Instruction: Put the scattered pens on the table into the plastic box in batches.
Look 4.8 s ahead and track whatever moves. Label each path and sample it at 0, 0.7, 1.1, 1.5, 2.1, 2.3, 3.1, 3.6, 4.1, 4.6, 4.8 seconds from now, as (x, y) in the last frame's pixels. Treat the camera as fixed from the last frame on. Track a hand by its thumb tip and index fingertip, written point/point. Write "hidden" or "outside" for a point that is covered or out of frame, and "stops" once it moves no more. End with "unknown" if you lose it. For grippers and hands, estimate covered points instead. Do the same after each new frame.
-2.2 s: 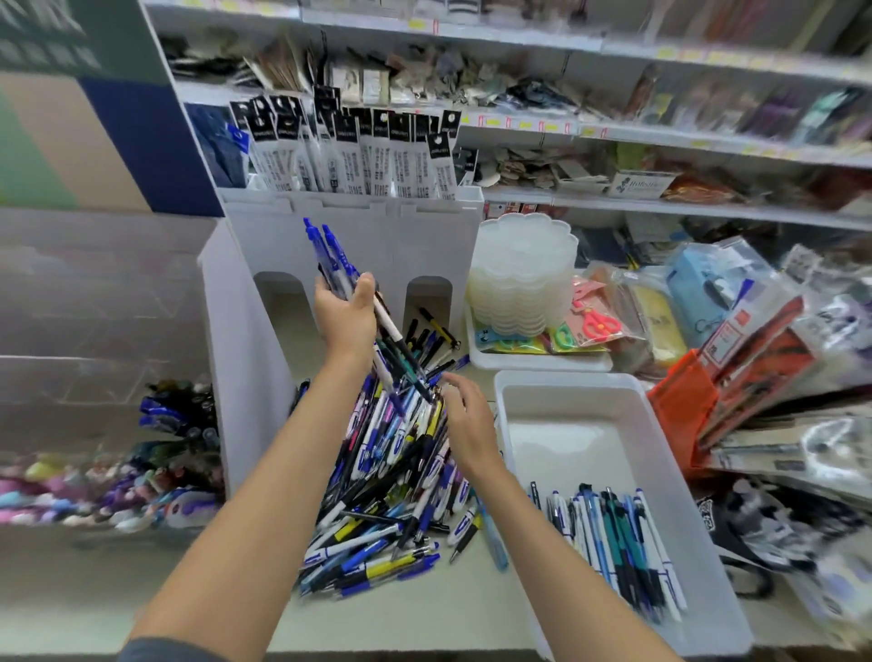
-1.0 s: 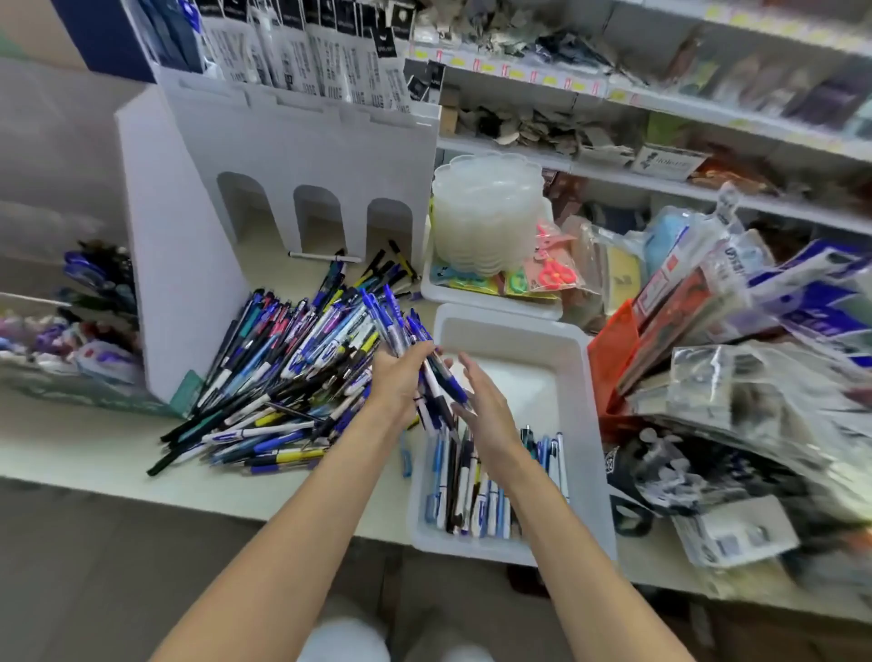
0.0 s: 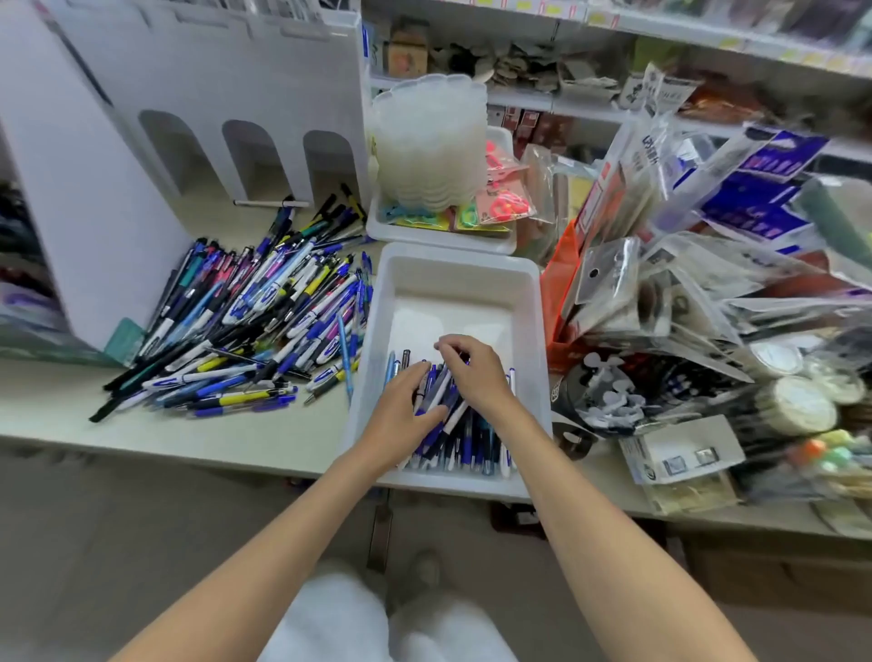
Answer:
bunch of blue, purple and white pens: hidden hidden hidden hidden hidden hidden (271, 274) (239, 251) (240, 198) (394, 310) (457, 356)
left hand: (446, 406)/(427, 360) (419, 406)/(414, 360) (421, 387)/(418, 362) (415, 403)/(410, 371) (352, 337)/(348, 332) (277, 284)/(275, 281) (296, 283)/(264, 261) (257, 257)/(253, 245) (255, 188)/(255, 183) (417, 299)/(409, 292) (479, 341)/(467, 333)
right hand: (444, 349)/(434, 346) (457, 408)/(462, 370) (443, 391)/(444, 371) (438, 407)/(449, 409) (401, 358)/(402, 345) (346, 317)/(342, 303) (329, 285)/(326, 272) (331, 285)/(326, 274) (328, 264)/(323, 251) (456, 305)/(447, 295) (509, 342)/(494, 331)

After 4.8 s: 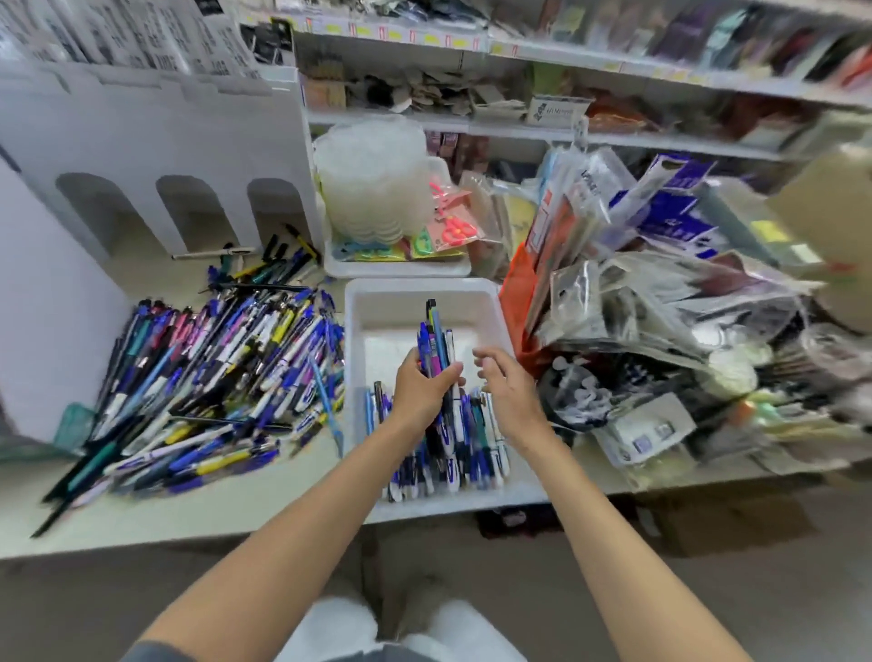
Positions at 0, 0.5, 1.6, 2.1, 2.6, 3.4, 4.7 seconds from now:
bunch of blue, purple and white pens: (440, 382) (471, 401) (440, 437) hidden hidden hidden hidden
left hand: (459, 364)/(446, 358) (495, 405)/(478, 379) (454, 426)/(418, 383) (419, 394)/(423, 387) (419, 395)/(424, 379) (275, 311)/(275, 301) (232, 331)/(209, 317)
right hand: (486, 360)/(470, 353) (459, 339)/(466, 309) (452, 389)/(449, 372) (451, 387)/(439, 393) (447, 395)/(445, 370) (346, 315)/(345, 292) (296, 327)/(293, 307)

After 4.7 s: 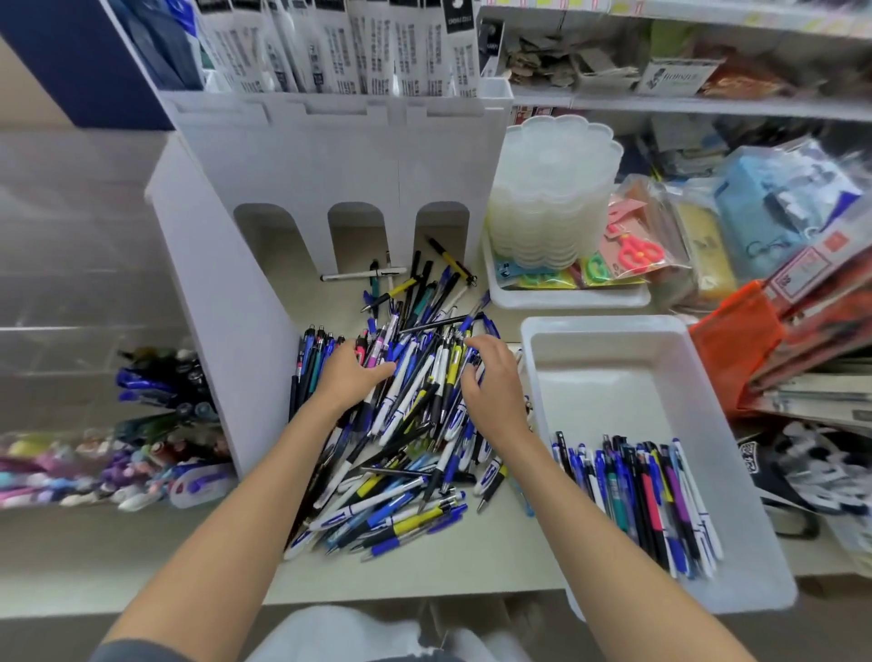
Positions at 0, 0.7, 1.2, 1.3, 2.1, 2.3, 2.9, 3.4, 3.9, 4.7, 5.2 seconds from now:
bunch of black, pink and purple pens: (365, 366) (370, 324) (401, 296) (402, 285) (590, 383) (639, 426) (647, 484) (632, 500) (642, 506) (642, 506) hidden
left hand: (397, 365)/(365, 344) (395, 322)/(387, 306) (419, 278)/(409, 269) (422, 267)/(411, 259) (602, 352)/(591, 349) (662, 397)/(617, 373) (674, 481)/(635, 425) (621, 466)/(582, 423) (634, 457)/(626, 433) (633, 456)/(610, 418) (561, 405)/(553, 385)
right hand: (471, 366)/(463, 342) (470, 362)/(461, 336) (478, 358)/(469, 332) (483, 352)/(473, 329) (677, 399)/(652, 385) (714, 429)/(691, 416) (681, 431)/(659, 412) (650, 448)/(633, 428) (659, 448)/(652, 407) (662, 462)/(654, 425) (628, 410)/(616, 383)

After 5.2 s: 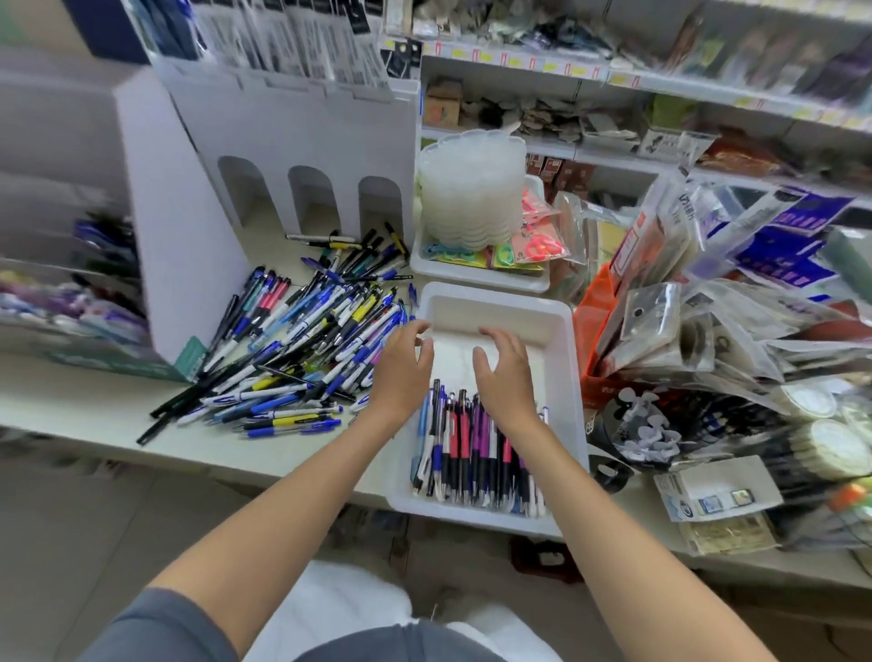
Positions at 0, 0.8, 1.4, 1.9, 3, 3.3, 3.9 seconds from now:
bunch of blue, white and black pens: hidden (310, 314) (309, 304) (308, 270) (432, 395) (439, 397) (497, 401)
left hand: (425, 337)/(427, 326) (342, 318)/(300, 288) (326, 303)/(310, 289) (323, 277)/(313, 257) (457, 390)/(462, 401) (460, 379)/(463, 392) (531, 422)/(482, 369)
right hand: (480, 351)/(478, 331) (373, 328)/(375, 316) (376, 324)/(377, 310) (373, 320)/(371, 307) (464, 301)/(454, 299) (480, 323)/(479, 310) (480, 374)/(493, 325)

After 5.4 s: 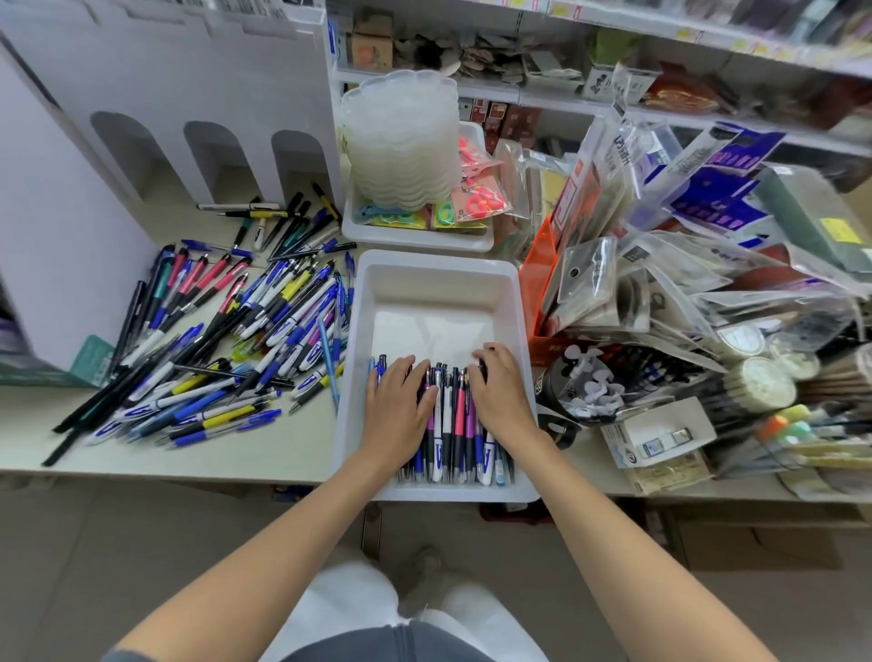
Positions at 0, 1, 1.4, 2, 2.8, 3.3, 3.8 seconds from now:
left hand: (430, 384)/(424, 359) (413, 362)/(409, 339) (228, 316)/(230, 304) (210, 422)/(157, 343) (220, 360)/(149, 305) (205, 347)/(191, 315) (218, 392)/(171, 331)
right hand: (473, 365)/(471, 349) (458, 352)/(457, 334) (344, 309)/(340, 296) (254, 368)/(264, 346) (247, 361)/(271, 335) (228, 369)/(264, 333) (236, 371)/(276, 335)

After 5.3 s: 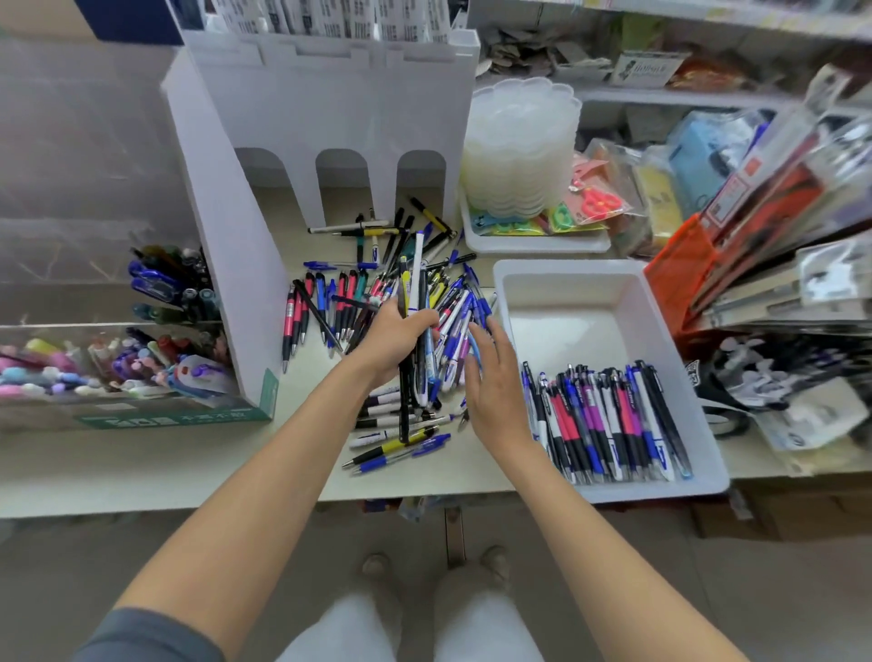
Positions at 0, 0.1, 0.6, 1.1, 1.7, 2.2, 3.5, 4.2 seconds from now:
bunch of black, white and yellow pens: (414, 328) (430, 319) (545, 325) (594, 342) (563, 415) (555, 420) stops
left hand: (436, 316)/(425, 312) (448, 306)/(440, 307) (574, 310)/(562, 310) (617, 359)/(579, 331) (516, 369)/(497, 347) (505, 384)/(506, 384) (371, 374)/(349, 345) (419, 460)/(380, 373)
right hand: (468, 356)/(470, 325) (497, 346)/(494, 321) (595, 325)/(575, 311) (560, 302)/(594, 229) (534, 346)/(525, 343) (555, 381)/(547, 357) (469, 383)/(465, 348) (475, 378)/(470, 345)

